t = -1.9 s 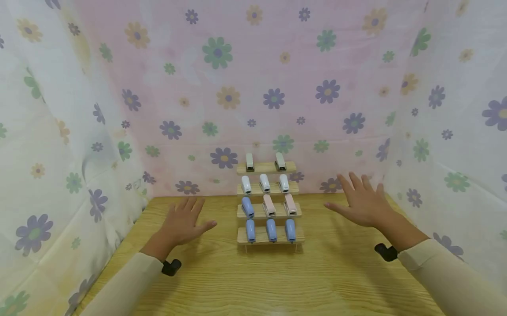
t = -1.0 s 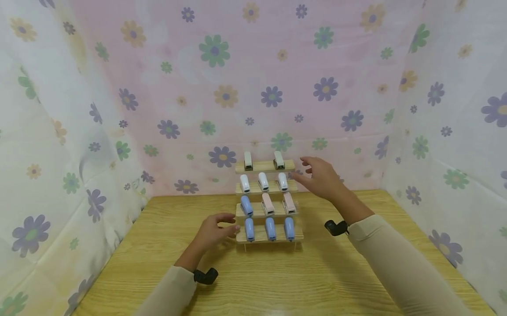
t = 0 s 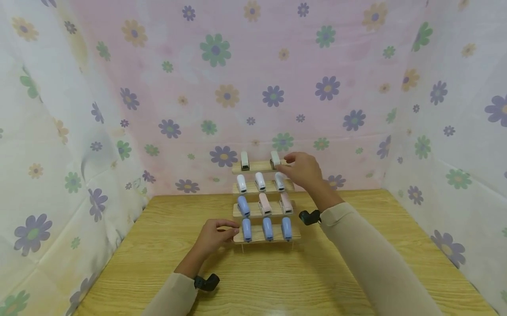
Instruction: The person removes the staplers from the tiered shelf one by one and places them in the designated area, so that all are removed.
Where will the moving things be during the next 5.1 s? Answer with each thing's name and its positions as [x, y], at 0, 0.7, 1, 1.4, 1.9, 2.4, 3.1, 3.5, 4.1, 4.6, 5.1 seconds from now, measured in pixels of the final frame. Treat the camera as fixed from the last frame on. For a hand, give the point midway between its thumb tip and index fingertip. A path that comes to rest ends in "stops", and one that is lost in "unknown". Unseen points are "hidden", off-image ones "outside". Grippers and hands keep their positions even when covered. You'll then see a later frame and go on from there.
pale green mini stapler: [276, 160] [276, 158] [277, 157] [287, 157] [300, 161] [312, 183] [316, 210] [316, 218] [315, 222] stops
right hand: [284, 163] [279, 167] [281, 166] [291, 165] [304, 169] [318, 189] [322, 218] [321, 227] [322, 232] stops

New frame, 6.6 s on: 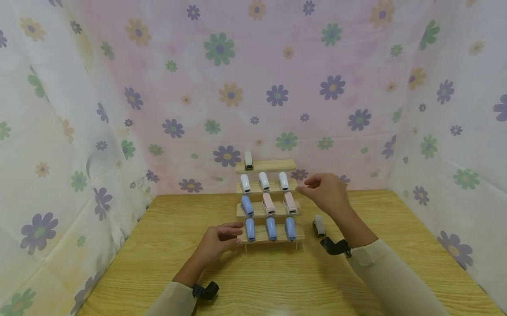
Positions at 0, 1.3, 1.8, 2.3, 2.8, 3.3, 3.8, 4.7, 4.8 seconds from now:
pale green mini stapler: [249, 160] [249, 160] [249, 159] [248, 158] [248, 158] [249, 158] [252, 157] [274, 172] [278, 175]
right hand: [306, 188] [263, 165] [255, 165] [251, 170] [252, 168] [252, 164] [259, 163] [280, 178] [285, 180]

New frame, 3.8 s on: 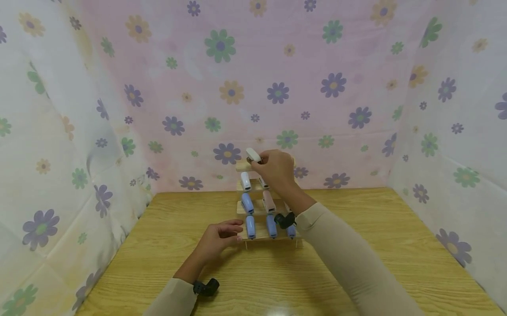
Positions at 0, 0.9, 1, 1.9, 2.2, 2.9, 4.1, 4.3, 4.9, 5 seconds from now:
pale green mini stapler: [253, 155] [275, 170] [278, 173] [317, 191] [324, 197] [334, 212] [334, 221] stops
right hand: [259, 161] [281, 176] [286, 178] [325, 196] [333, 203] [340, 217] [340, 232] stops

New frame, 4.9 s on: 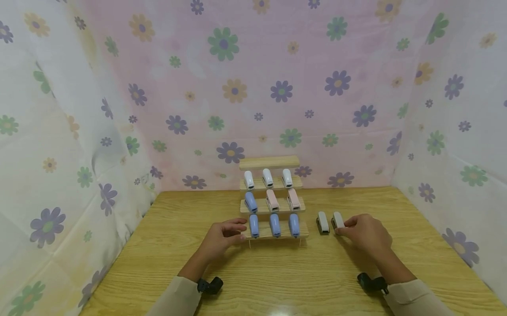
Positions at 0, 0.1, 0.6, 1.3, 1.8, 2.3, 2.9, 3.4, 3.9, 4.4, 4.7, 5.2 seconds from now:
right hand: [345, 230] [346, 229] [342, 219] [337, 197] [324, 188] [311, 181] [300, 180] [294, 180] [291, 179] [292, 180] stops

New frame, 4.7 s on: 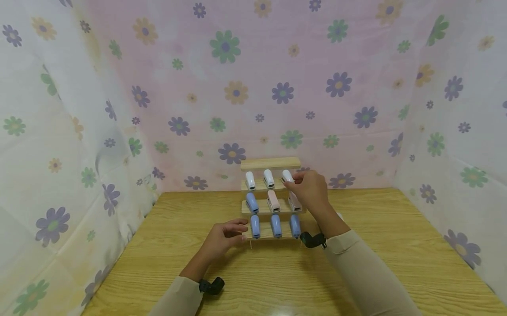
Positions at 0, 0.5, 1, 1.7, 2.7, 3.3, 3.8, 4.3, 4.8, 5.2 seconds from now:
white mini stapler: [288, 177] [291, 177] [303, 180] [327, 189] [349, 209] [353, 219] [354, 221] stops
right hand: [293, 182] [296, 183] [310, 186] [335, 194] [356, 215] [360, 226] [362, 230] stops

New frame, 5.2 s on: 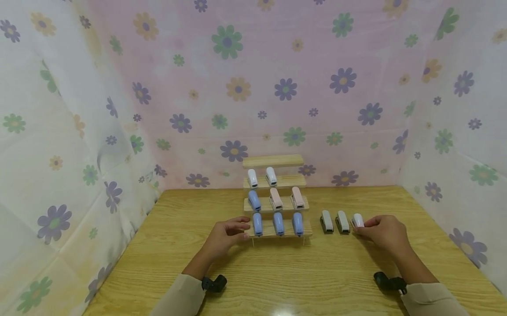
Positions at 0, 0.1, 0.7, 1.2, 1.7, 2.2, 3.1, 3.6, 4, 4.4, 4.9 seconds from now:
right hand: [366, 230] [366, 230] [362, 217] [347, 199] [330, 188] [311, 181] [284, 177] [276, 178] [274, 181] [277, 181] [283, 181]

